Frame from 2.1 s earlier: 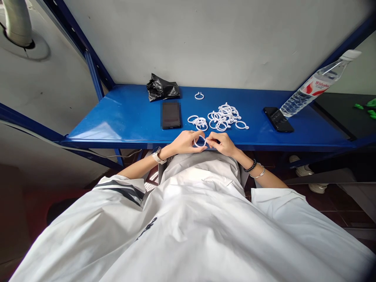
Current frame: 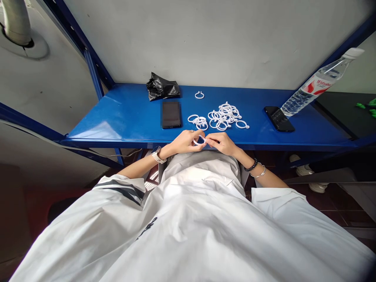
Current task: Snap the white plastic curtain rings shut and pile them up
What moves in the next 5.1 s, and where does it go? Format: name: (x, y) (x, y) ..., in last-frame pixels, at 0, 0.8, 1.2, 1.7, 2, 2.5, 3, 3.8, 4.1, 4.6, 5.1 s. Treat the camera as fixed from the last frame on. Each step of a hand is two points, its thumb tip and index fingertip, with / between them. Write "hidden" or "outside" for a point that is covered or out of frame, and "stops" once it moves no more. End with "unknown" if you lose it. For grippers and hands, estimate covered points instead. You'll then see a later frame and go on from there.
white plastic curtain ring: (199, 140) (199, 139) (200, 139) (201, 141) (202, 141) (202, 142) (202, 143) (202, 142) (202, 141) (203, 141) (233, 119)
left hand: (206, 145)/(203, 140) (206, 145)/(204, 137) (208, 146)/(204, 137) (207, 141)/(202, 140) (206, 138)/(198, 142) (205, 137)/(199, 142) (207, 141)/(201, 143) (207, 148)/(203, 142) (207, 148)/(203, 142) (208, 149)/(206, 139) (203, 137)/(206, 128)
right hand: (205, 140)/(208, 146) (205, 139)/(206, 140) (206, 138)/(207, 140) (206, 139)/(208, 139) (206, 138)/(207, 138) (207, 137)/(205, 135) (207, 138)/(207, 138) (207, 137)/(209, 139) (207, 137)/(208, 138) (208, 137)/(209, 137) (225, 118)/(226, 120)

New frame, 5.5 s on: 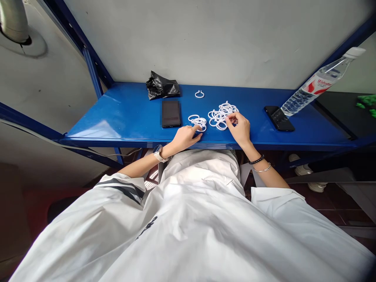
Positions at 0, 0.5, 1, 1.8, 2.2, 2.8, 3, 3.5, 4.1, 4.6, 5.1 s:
white plastic curtain ring: hidden hidden hidden (203, 128) (203, 128) (206, 131) (207, 132) (210, 136) stops
small bunch of white curtain rings: (197, 120) (198, 123) (197, 122) (196, 121) (193, 121) (189, 120) stops
left hand: (200, 134)/(200, 131) (202, 134)/(197, 133) (199, 119)/(193, 128) (194, 116)/(192, 125) (197, 118)/(193, 125) (198, 123)/(198, 125) (200, 130)/(199, 132) (201, 134)/(199, 136) (203, 135)/(197, 137) (200, 135)/(200, 132) (204, 138)/(203, 132)
right hand: (226, 118)/(227, 120) (227, 118)/(226, 118) (214, 131)/(207, 127) (212, 135)/(205, 130) (207, 141)/(199, 134) (207, 140)/(202, 137) (207, 140)/(202, 136) (208, 139)/(206, 137) (208, 138)/(208, 135) (208, 138)/(210, 138) (212, 138)/(205, 133)

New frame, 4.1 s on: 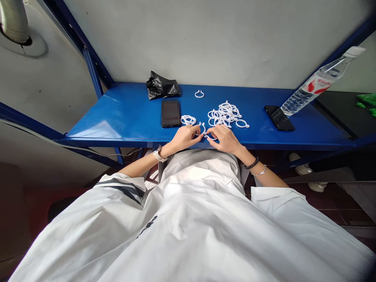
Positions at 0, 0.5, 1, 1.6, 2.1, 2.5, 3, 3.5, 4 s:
white plastic curtain ring: (211, 136) (212, 136) (212, 135) (211, 136) (209, 136) (206, 136) (205, 136) stops
left hand: (203, 135)/(197, 136) (200, 135)/(200, 132) (204, 137)/(203, 131) (205, 138)/(203, 133) (207, 141)/(203, 133) (209, 145)/(201, 135) (209, 143)/(199, 137) stops

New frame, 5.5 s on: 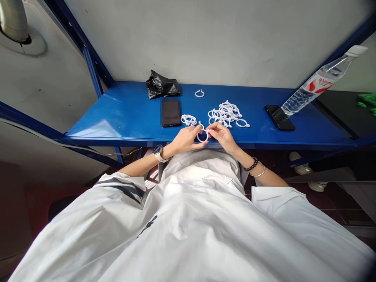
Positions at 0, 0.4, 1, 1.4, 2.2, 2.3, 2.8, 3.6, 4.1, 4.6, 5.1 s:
white plastic curtain ring: (203, 136) (201, 136) (198, 137) (198, 138) (198, 139) stops
left hand: (208, 142)/(201, 135) (207, 141)/(198, 138) (205, 139)/(195, 138) (204, 140)/(195, 138) (204, 140)/(194, 140) stops
right hand: (209, 130)/(207, 130) (209, 131)/(207, 131) (206, 135)/(205, 136) (206, 136)/(204, 136) (206, 137)/(205, 139) (205, 137)/(205, 139) stops

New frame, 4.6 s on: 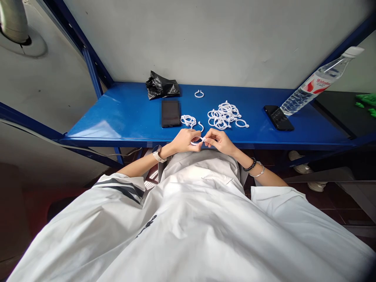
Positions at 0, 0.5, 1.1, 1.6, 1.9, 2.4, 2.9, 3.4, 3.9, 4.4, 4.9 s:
left hand: (202, 144)/(193, 142) (203, 144)/(193, 142) (202, 145)/(194, 142) (202, 145)/(194, 143) (202, 145)/(194, 143) (202, 146)/(195, 143) (202, 144)/(194, 143) (202, 146)/(194, 143) (202, 148)/(196, 143) (201, 147)/(196, 143) (205, 143)/(202, 141)

